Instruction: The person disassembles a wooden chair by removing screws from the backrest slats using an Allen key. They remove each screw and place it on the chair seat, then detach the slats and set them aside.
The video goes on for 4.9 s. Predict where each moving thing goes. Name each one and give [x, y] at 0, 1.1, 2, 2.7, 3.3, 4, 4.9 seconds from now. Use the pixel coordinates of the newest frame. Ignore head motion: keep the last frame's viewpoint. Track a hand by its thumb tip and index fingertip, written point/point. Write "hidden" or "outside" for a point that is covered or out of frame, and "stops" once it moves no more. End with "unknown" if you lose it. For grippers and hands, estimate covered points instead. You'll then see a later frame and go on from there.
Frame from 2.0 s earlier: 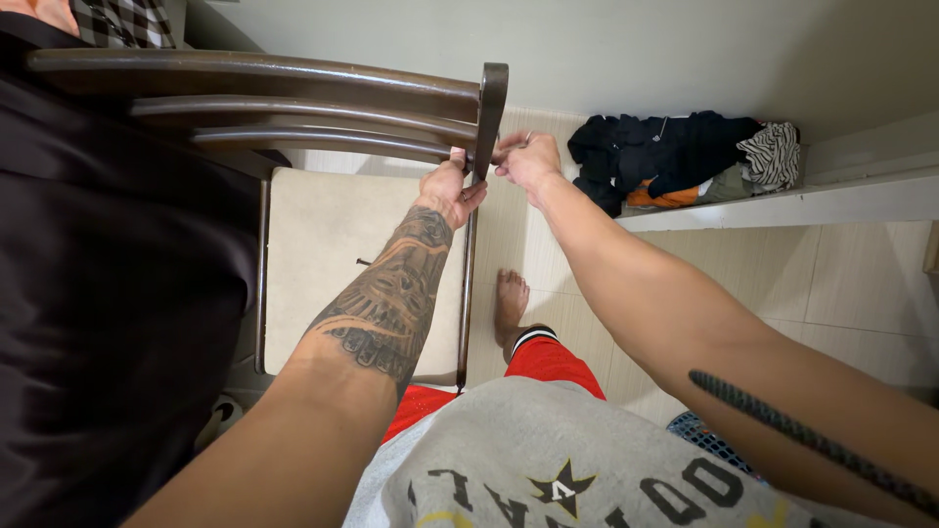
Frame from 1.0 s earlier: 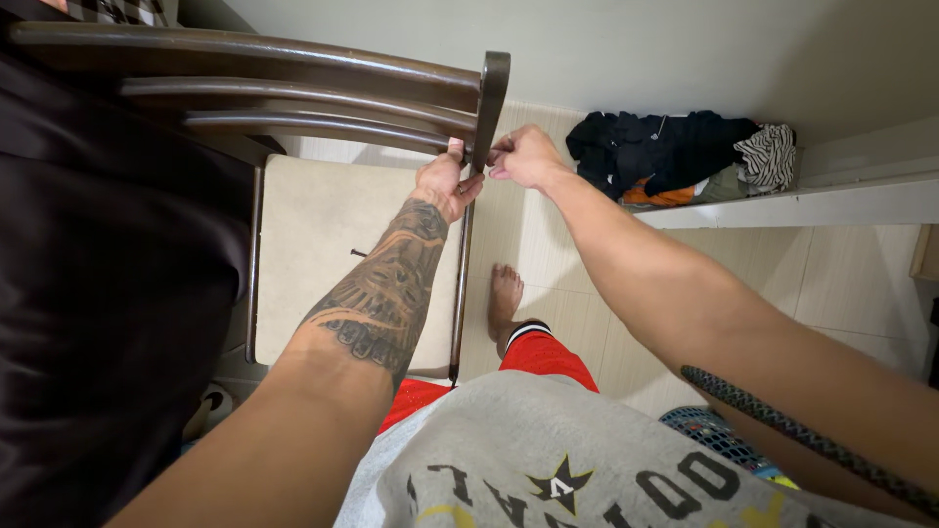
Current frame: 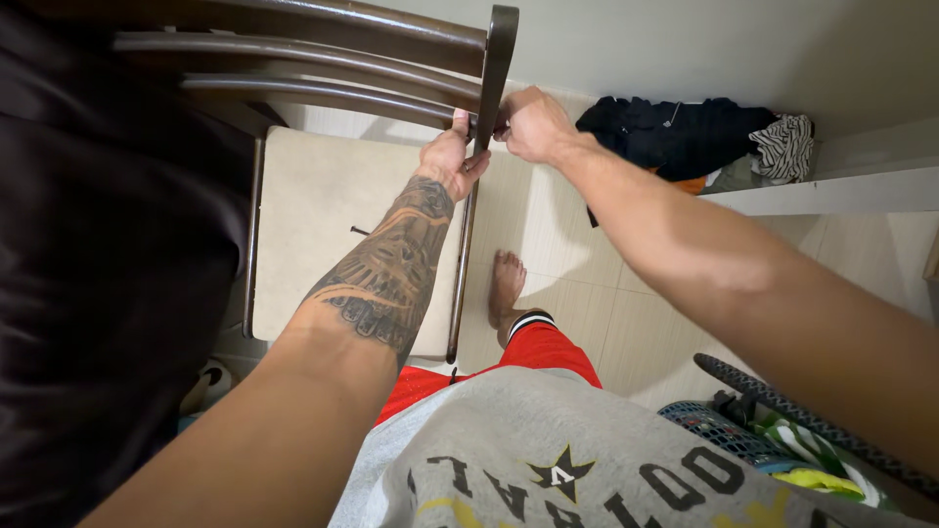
metal Allen key: [499, 131] [501, 129] [516, 152] [516, 157] [510, 140] hidden hidden
right hand: [506, 132]/[494, 129] [495, 118]/[492, 124] [500, 116]/[496, 110] [502, 116]/[492, 112] [498, 109]/[490, 114] [498, 109]/[489, 111] [514, 140]/[508, 137]

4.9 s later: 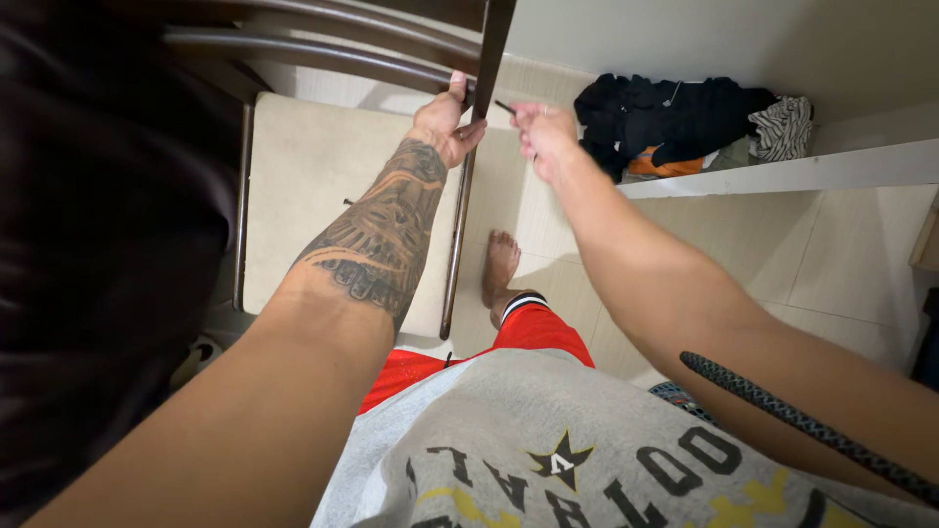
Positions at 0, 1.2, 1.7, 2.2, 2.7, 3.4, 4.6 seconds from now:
metal Allen key: hidden hidden hidden [370, 73] [439, 12] [439, 12] [443, 5]
black screw: [505, 107] [482, 192] [683, 355] stops
left hand: [459, 73]/[473, 91] [422, 176]/[432, 190] [441, 112]/[457, 129] [359, 56]/[373, 58] [443, 35]/[439, 45] [444, 37]/[438, 50] [442, 12]/outside
right hand: [518, 114]/[512, 111] [485, 195]/[477, 206] [452, 86]/[444, 75] [420, 2]/outside [475, 44]/outside [471, 48]/outside [466, 51]/outside

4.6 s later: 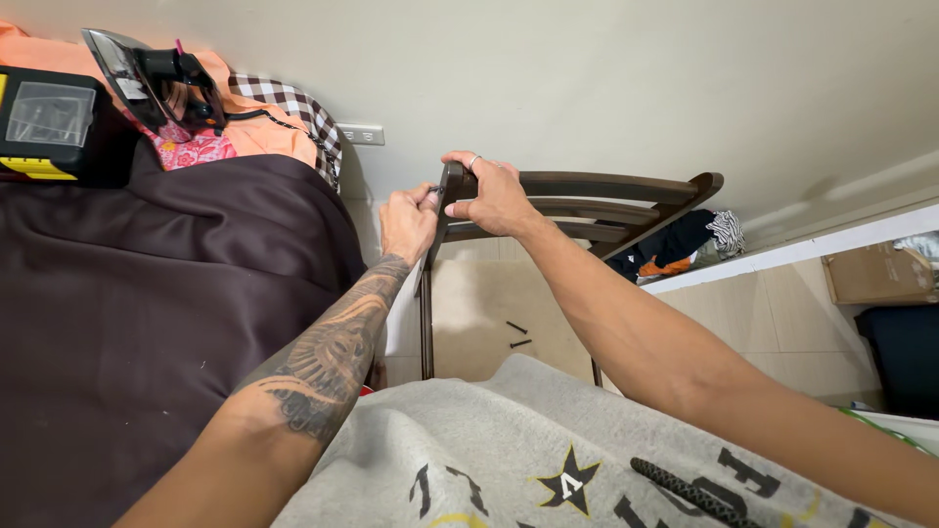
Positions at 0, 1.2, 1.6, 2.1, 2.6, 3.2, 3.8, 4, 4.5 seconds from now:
metal Allen key: [433, 191] [428, 211] [422, 210] [425, 217] [423, 215] [433, 207] [435, 197] [434, 196] [468, 204]
left hand: [433, 195]/[432, 183] [431, 187]/[433, 195] [431, 186]/[434, 195] [432, 188]/[435, 188] [434, 189]/[434, 192] [438, 182]/[437, 189] [443, 206]/[441, 210] [433, 208]/[433, 221] [453, 190]/[450, 202]

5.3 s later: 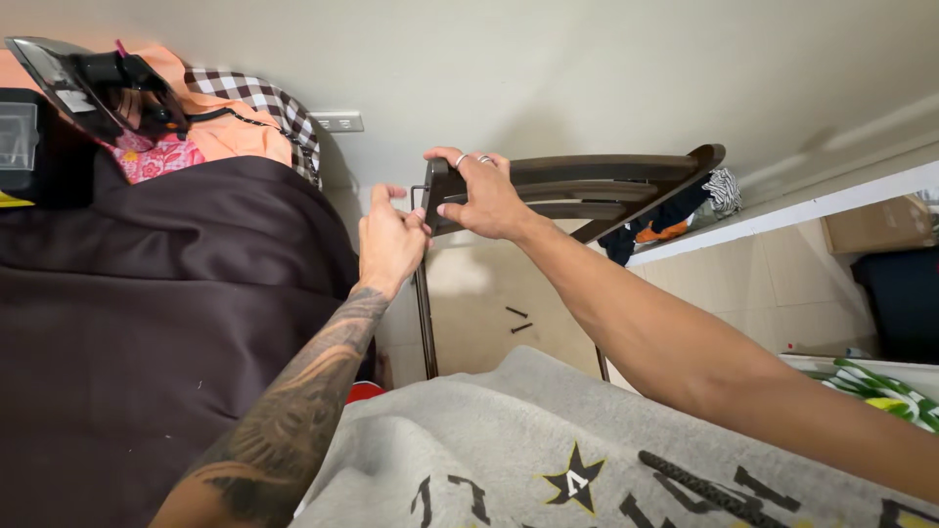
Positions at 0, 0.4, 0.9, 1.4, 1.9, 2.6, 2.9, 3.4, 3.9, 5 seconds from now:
metal Allen key: [412, 195] [406, 176] [419, 183] [412, 182] [408, 182] [407, 183] [419, 176] [440, 164] [464, 150] [461, 161]
left hand: [417, 209]/[406, 201] [409, 136]/[405, 143] [414, 174]/[419, 178] [409, 192]/[407, 187] [405, 158]/[399, 181] [416, 176]/[415, 178] [372, 190]/[378, 200] [382, 159]/[383, 160] [410, 169]/[419, 189] [395, 160]/[404, 186]
right hand: [439, 216]/[427, 160] [439, 213]/[424, 158] [438, 211]/[424, 155] [438, 208]/[424, 155] [435, 211]/[420, 157] [428, 209]/[417, 144] [430, 208]/[425, 134] [449, 129]/[451, 158] [448, 193]/[453, 162] [457, 188]/[452, 167]

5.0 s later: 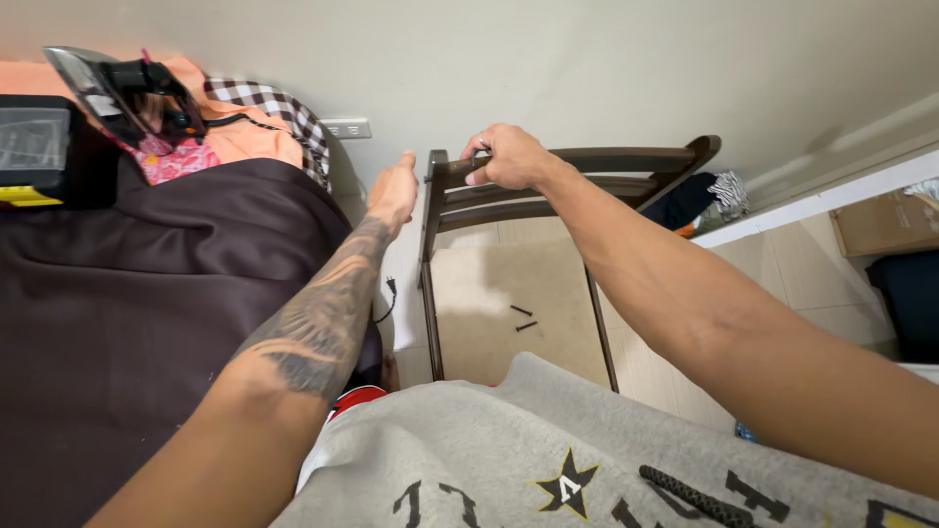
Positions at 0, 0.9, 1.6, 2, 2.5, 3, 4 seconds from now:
left hand: [412, 158]/[421, 185] [424, 151]/[421, 176] [416, 169]/[423, 192] [417, 175]/[424, 199] stops

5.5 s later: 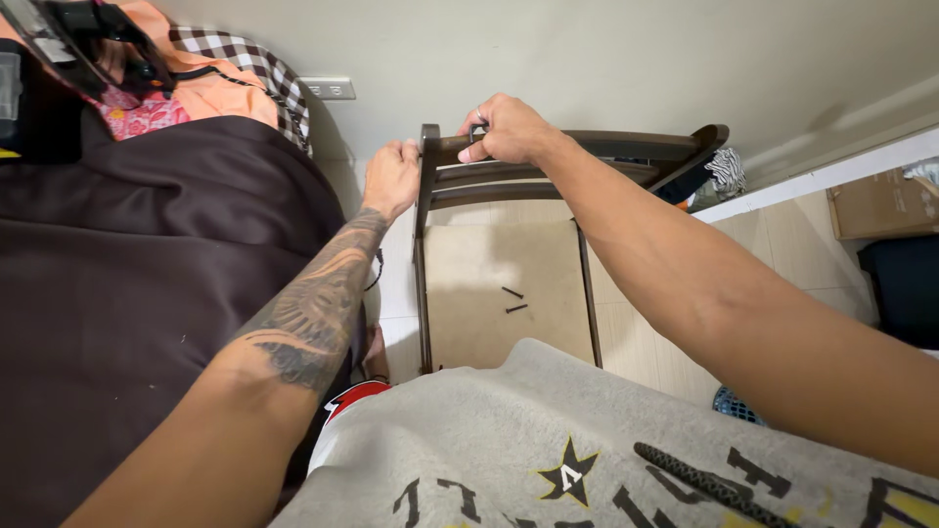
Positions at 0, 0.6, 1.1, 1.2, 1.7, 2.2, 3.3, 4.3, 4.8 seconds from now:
metal Allen key: [472, 133] [471, 132] [470, 133] [466, 145] [445, 201] [427, 251] [410, 211] stops
black screw: [418, 153] [382, 147] [436, 233] [447, 243] [466, 301] hidden hidden hidden hidden
left hand: [413, 136]/[413, 156] [359, 146]/[373, 160] [423, 230]/[427, 245] [435, 246]/[437, 261] [463, 298]/[447, 293] [428, 260]/[433, 257] [393, 213]/[396, 220] [396, 205]/[395, 208] [402, 208]/[391, 211]
right hand: [465, 162]/[464, 139] [466, 160]/[464, 136] [459, 162]/[461, 135] [457, 160]/[457, 133] [490, 97]/[516, 75] [439, 251]/[434, 237] [465, 199]/[468, 204] [469, 195]/[462, 203] [468, 190]/[461, 200]

